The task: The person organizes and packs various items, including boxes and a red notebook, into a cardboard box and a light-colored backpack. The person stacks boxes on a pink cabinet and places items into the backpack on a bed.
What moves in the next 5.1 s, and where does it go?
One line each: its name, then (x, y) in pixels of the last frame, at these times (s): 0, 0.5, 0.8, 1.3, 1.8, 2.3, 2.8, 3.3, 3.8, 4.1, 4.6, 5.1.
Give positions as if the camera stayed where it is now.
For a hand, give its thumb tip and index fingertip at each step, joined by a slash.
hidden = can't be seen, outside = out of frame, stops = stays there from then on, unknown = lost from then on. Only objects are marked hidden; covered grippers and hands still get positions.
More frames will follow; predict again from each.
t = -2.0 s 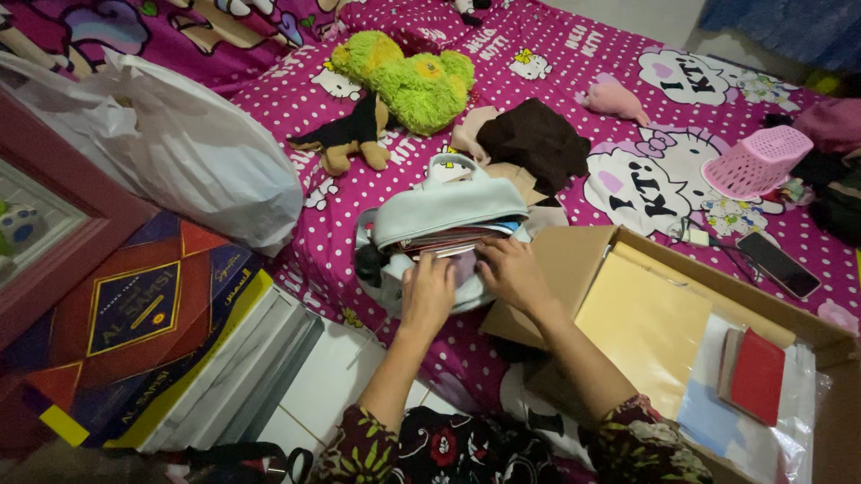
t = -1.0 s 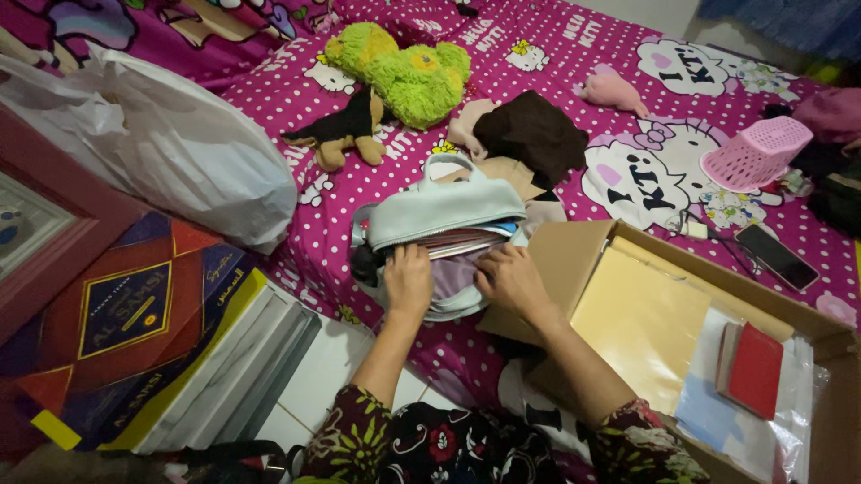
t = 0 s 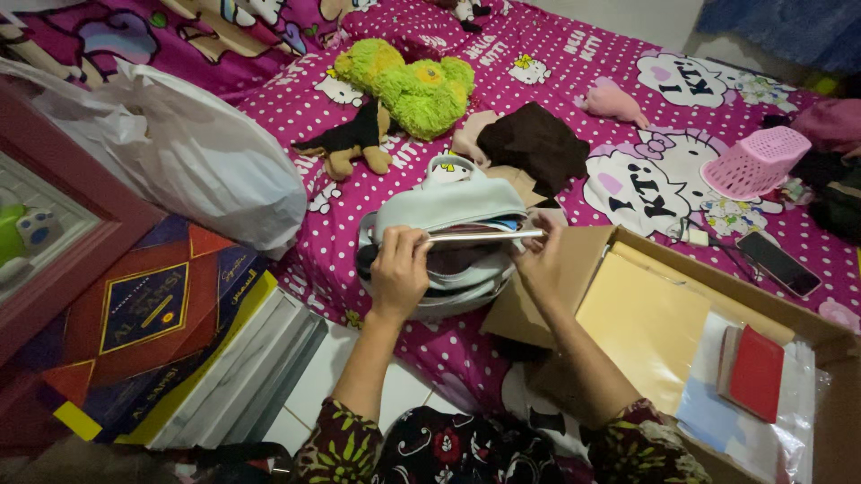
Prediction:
tan paper-covered notebook: (474, 239) (473, 239) (479, 221) (497, 176) (570, 184) (657, 257) (666, 315) (655, 325) (654, 320) (661, 323) (658, 322) (652, 314)
left hand: (426, 241)/(421, 236) (433, 258)/(417, 236) (429, 241)/(420, 219) (443, 208)/(435, 191) (506, 199)/(496, 176) (594, 265)/(581, 222) (614, 310)/(606, 270) (589, 316)/(588, 281) (628, 343)/(618, 303) (651, 362)/(635, 308) (652, 365)/(647, 316) (653, 360)/(645, 320)
right hand: (507, 244)/(529, 221) (520, 233)/(514, 228) (534, 221)/(534, 211) (537, 213)/(539, 193) (612, 237)/(614, 220) (702, 294)/(702, 277) (700, 347)/(694, 340) (678, 356)/(674, 352) (684, 359)/(677, 354) (684, 362)/(680, 351) (683, 362)/(683, 350) (753, 350)/(778, 342)

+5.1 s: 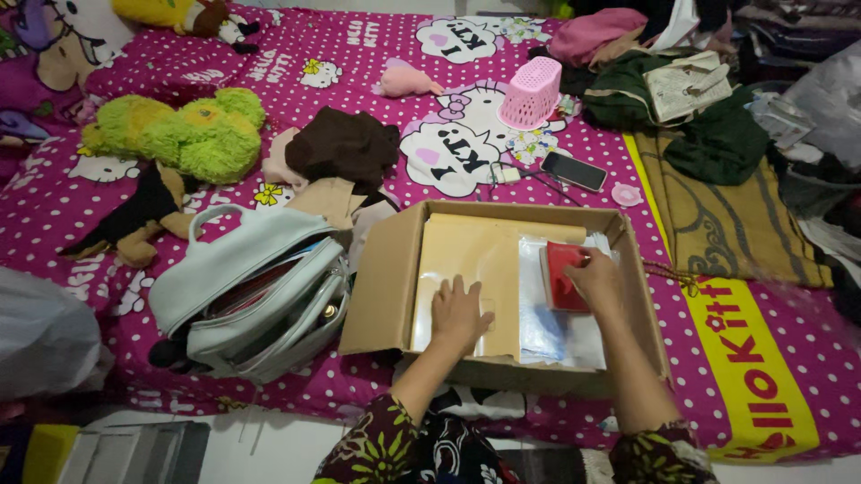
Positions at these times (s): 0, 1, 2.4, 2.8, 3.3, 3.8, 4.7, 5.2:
small red notebook: (566, 276) (536, 234) (467, 201) (467, 199) (466, 205) stops
left hand: (491, 317)/(475, 285) (522, 260)/(521, 259) (438, 212)/(427, 185) (442, 206)/(428, 183) (435, 207)/(429, 188) (433, 207)/(427, 184) (382, 265)/(372, 254) (280, 302)/(244, 284)
right hand: (564, 270)/(579, 254) (549, 238)/(551, 220) (494, 214)/(495, 208) (494, 210)/(501, 204) (493, 220)/(498, 217) (492, 216)/(495, 214) (444, 244)/(445, 236) (298, 285)/(293, 263)

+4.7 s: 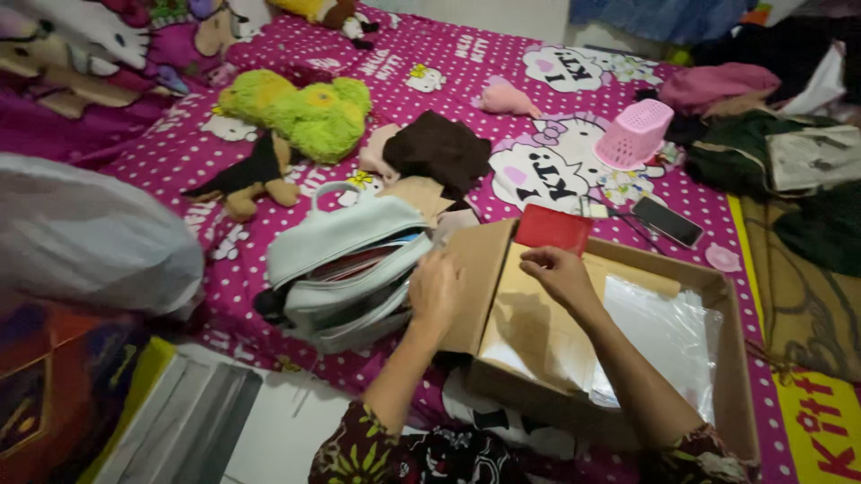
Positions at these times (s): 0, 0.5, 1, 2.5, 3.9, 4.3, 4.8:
tan paper-covered notebook: hidden hidden hidden (360, 282) (355, 264) (347, 261) (350, 240)
pale mint backpack: (347, 269) (336, 269) (343, 267) (347, 272) (334, 274) stops
left hand: (463, 271)/(456, 259) (369, 285)/(342, 261) (376, 336)/(360, 322) (337, 302)/(334, 291) (300, 282)/(296, 277) (288, 279)/(279, 271) (317, 269)/(308, 255)
right hand: (525, 264)/(527, 257) (388, 273)/(387, 252) (380, 309)/(381, 298) (380, 285)/(375, 270) (400, 268)/(405, 231) (388, 258)/(387, 242) (396, 227)/(393, 210)

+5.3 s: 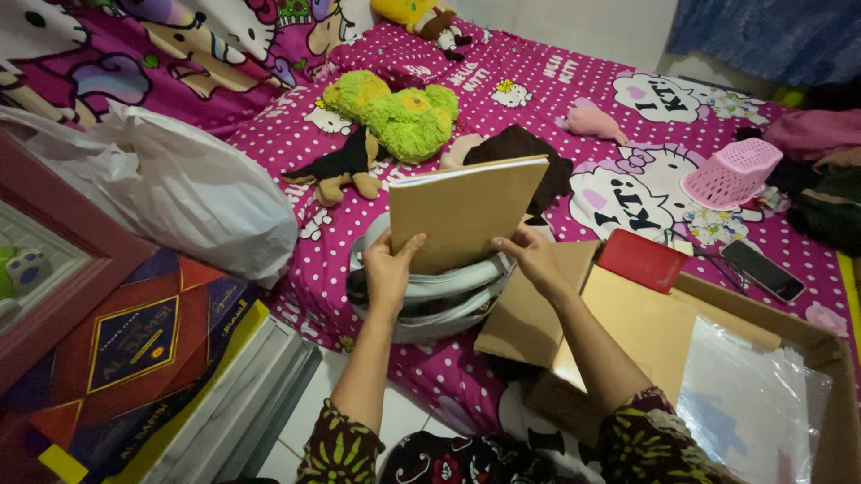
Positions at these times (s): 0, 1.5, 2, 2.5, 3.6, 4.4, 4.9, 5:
tan paper-covered notebook: (461, 215) (556, 263) (700, 336) (743, 380) (740, 384) (732, 387) stops
left hand: (422, 237)/(416, 228) (514, 283)/(505, 254) (647, 341)/(630, 301) (676, 377)/(684, 351) (676, 381)/(677, 362) (671, 387)/(672, 355) stops
right hand: (494, 240)/(492, 228) (603, 278)/(596, 266) (755, 362)/(750, 351) (799, 402)/(795, 386) (771, 423)/(821, 400) (753, 422)/(766, 420) (729, 416)/(749, 396) (730, 416)/(750, 395)

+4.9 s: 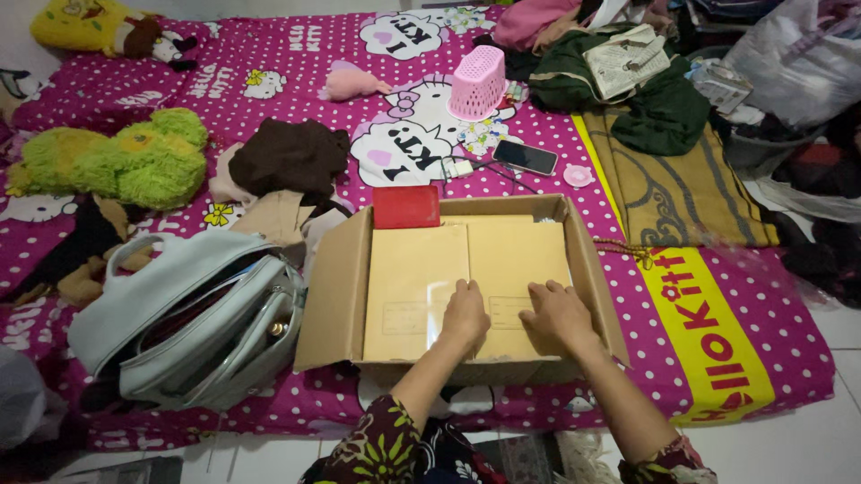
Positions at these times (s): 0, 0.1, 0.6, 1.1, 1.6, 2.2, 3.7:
pale mint backpack: (188, 320) (188, 320) (188, 320) (188, 320) (196, 327) (200, 321) (221, 324)
left hand: (477, 315)/(471, 287) (478, 313)/(471, 288) (478, 312)/(465, 284) (299, 303)/(285, 289) (211, 340)/(211, 348) (209, 348)/(188, 332) (182, 364)/(177, 338)
right hand: (524, 314)/(533, 288) (525, 313)/(534, 287) (507, 308)/(518, 283) (357, 309)/(359, 284) (236, 335)/(226, 312) (253, 350)/(256, 337) (233, 329)/(239, 300)

